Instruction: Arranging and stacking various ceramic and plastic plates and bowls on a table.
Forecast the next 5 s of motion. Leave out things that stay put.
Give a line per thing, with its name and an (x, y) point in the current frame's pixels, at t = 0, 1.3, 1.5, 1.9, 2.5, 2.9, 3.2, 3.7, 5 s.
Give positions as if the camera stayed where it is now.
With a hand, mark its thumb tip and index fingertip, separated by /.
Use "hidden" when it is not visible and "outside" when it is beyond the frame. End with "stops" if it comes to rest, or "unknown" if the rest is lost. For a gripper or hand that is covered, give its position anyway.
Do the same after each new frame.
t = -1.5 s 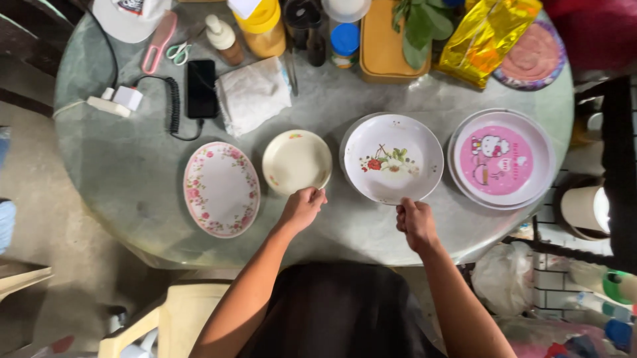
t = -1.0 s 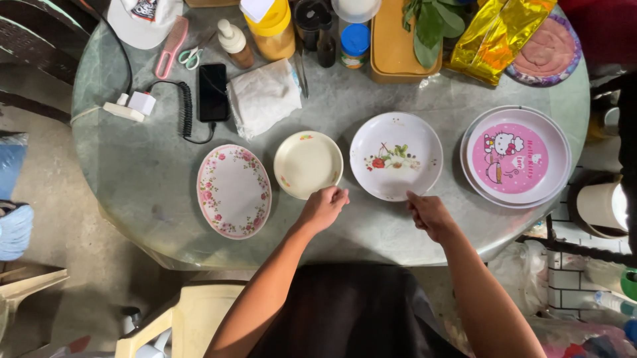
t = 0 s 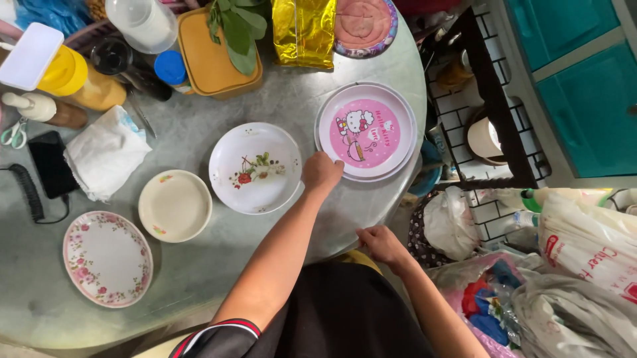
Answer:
pink Hello Kitty plate: (366, 131) (255, 176) hidden hidden hidden hidden hidden hidden hidden
large white plate with lily print: (365, 133) (325, 142) (275, 164) (262, 170) stops
small cream bowl: (175, 206) (175, 206) (175, 206) (178, 207) (141, 200) (236, 158) (335, 146) (358, 140) (359, 138)
small cream bowl: hidden hidden hidden hidden (179, 201) (179, 201) (179, 201) (179, 201) (163, 209)
left hand: (339, 160)/(328, 166) (249, 224)/(259, 240) (221, 234)/(235, 248) (190, 232)/(202, 242) (144, 232)/(144, 245) (211, 212)/(211, 228) (308, 201)/(297, 214) (301, 223)/(293, 235) (185, 250)/(182, 257)
right hand: (357, 228)/(362, 247) (343, 190)/(341, 204) (301, 205)/(300, 219) (279, 209)/(277, 224) (189, 215)/(188, 231) (266, 182)/(265, 194) (354, 170)/(351, 182) (379, 164)/(374, 177) (195, 219)/(199, 233)

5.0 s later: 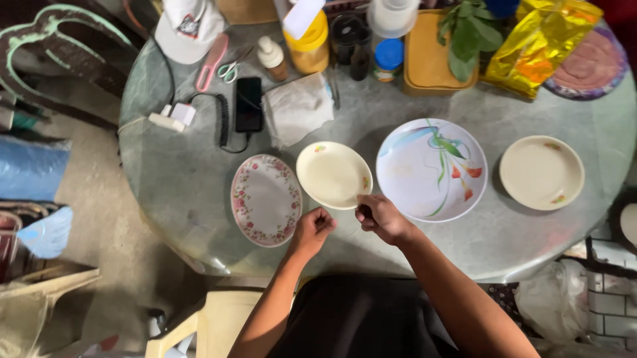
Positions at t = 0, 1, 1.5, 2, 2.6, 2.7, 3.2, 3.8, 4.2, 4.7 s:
small cream bowl: (334, 175) (545, 182) (539, 180) stops
oval plate with pink floral rim: (266, 200) (266, 200) (266, 200) (266, 200) (270, 210) (268, 210) (339, 173) (517, 177) (453, 178) (338, 188)
left hand: (339, 220)/(327, 226) (486, 230)/(476, 231) (433, 222)/(429, 229) (305, 229)/(302, 235) (255, 240)/(253, 251) (254, 243)/(253, 251) (320, 209)/(313, 217) (486, 197)/(472, 204) (424, 204)/(415, 215) (315, 217)/(311, 227)
right hand: (361, 195)/(363, 210) (545, 209)/(537, 224) (467, 239)/(474, 253) (322, 232)/(326, 237) (297, 223)/(306, 233) (296, 222)/(305, 233) (375, 190)/(376, 201) (545, 209)/(536, 220) (484, 211)/(476, 214) (361, 229)/(364, 237)

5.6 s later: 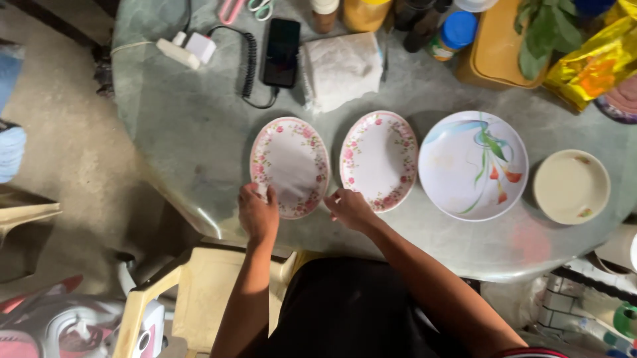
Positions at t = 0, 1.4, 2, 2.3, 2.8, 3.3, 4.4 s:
pink Hello Kitty plate: hidden hidden hidden (471, 166) (471, 166) (471, 166) (452, 161)
large white plate with lily print: (473, 165) (480, 158) (470, 150) (377, 152) (273, 173) (281, 173) (281, 173)
oval plate with pink floral rim: (290, 167) (383, 165) stops
left hand: (275, 187)/(263, 189) (411, 166)/(393, 169) (412, 160)/(400, 169) (329, 173)/(323, 183) (237, 200)/(239, 208) (299, 171)/(288, 175) (406, 163)/(396, 172)
right hand: (328, 198)/(332, 206) (482, 208)/(470, 217) (498, 190)/(495, 205) (421, 181)/(423, 192) (318, 187)/(324, 195) (397, 190)/(400, 194) (487, 184)/(490, 194)

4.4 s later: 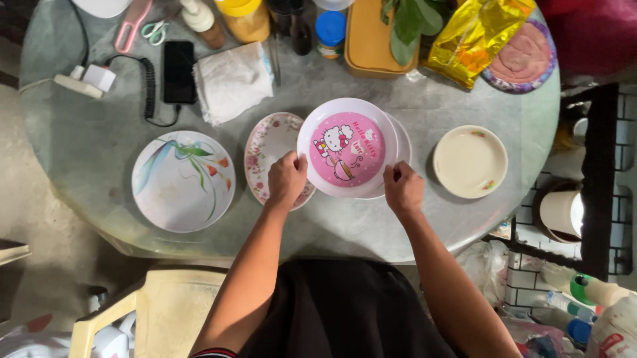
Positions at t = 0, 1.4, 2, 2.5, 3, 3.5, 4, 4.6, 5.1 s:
white round plate with red rose print: (369, 155) (369, 155) (368, 152) (362, 151) (244, 169) (193, 190) (186, 184) stops
white round plate with red rose print: hidden hidden hidden hidden (367, 159) (367, 159) (367, 159) (368, 153) (353, 140)
pink Hello Kitty plate: (347, 148) (188, 184) (188, 184) (188, 184) (188, 184) hidden hidden hidden hidden
left hand: (303, 156)/(297, 166) (262, 182)/(250, 184) (332, 163)/(320, 171) (321, 165)/(311, 176) (213, 195)/(209, 207) (168, 220)/(169, 231) (218, 185)/(216, 195) (336, 175)/(326, 181) (313, 164)/(308, 171)
right hand: (386, 166)/(392, 176) (324, 176)/(334, 181) (401, 174)/(408, 184) (399, 170)/(405, 180) (289, 172)/(297, 180) (231, 187)/(246, 192) (295, 168)/(301, 170) (403, 172)/(412, 176) (390, 164)/(394, 173)

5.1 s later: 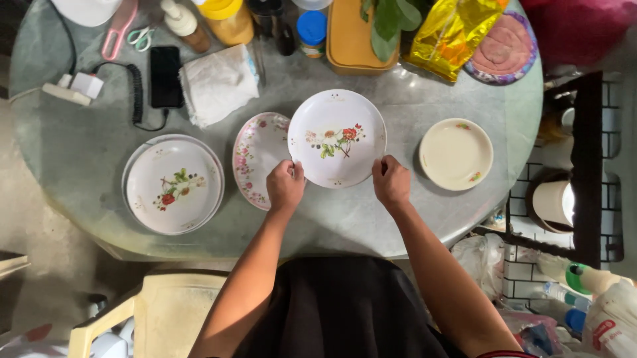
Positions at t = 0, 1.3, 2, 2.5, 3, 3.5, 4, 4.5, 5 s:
white round plate with red rose print: (337, 138) (180, 188) stops
small cream bowl: hidden hidden hidden hidden (466, 153) (466, 153) (466, 153) (468, 152) (449, 148)
small cream bowl: (456, 154) (456, 154) (456, 154) (460, 156) (415, 149) (363, 155) stops
left hand: (300, 164)/(295, 170) (171, 227)/(176, 238) (391, 168)/(378, 170) (428, 161)/(414, 164) (384, 160)/(375, 166) (335, 170)/(328, 177) (370, 173)/(358, 181) (436, 158)/(420, 162) (410, 154)/(401, 160)
right hand: (375, 160)/(380, 169) (242, 189)/(256, 191) (448, 181)/(448, 193) (477, 178)/(478, 193) (436, 171)/(440, 183) (388, 170)/(394, 179) (438, 171)/(440, 178) (492, 167)/(498, 172) (473, 162)/(474, 170)

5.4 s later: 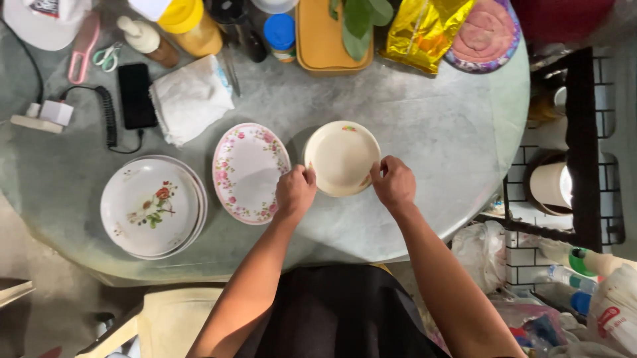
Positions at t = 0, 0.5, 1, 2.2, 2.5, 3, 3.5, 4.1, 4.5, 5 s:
oval plate with pink floral rim: hidden hidden hidden (251, 170) (251, 170) (251, 170) (251, 170) (261, 173) (283, 148) (424, 154)
oval plate with pink floral rim: (251, 173) (251, 173) (251, 175) (306, 150) (396, 146) (437, 155) (443, 156) stops
left hand: (313, 168)/(307, 176) (312, 174)/(305, 183) (238, 211)/(228, 224) (283, 188)/(275, 196) (369, 189)/(362, 185) (411, 195)/(400, 189) (274, 191)/(263, 187) (238, 199)/(232, 202) (254, 180)/(248, 179) (390, 178)/(378, 176)
right hand: (375, 163)/(383, 170) (372, 166)/(383, 173) (283, 184)/(302, 186) (340, 168)/(350, 177) (424, 165)/(431, 179) (463, 172)/(472, 182) (321, 189)/(327, 190) (294, 180)/(303, 182) (323, 166)/(333, 170) (449, 178)/(458, 187)

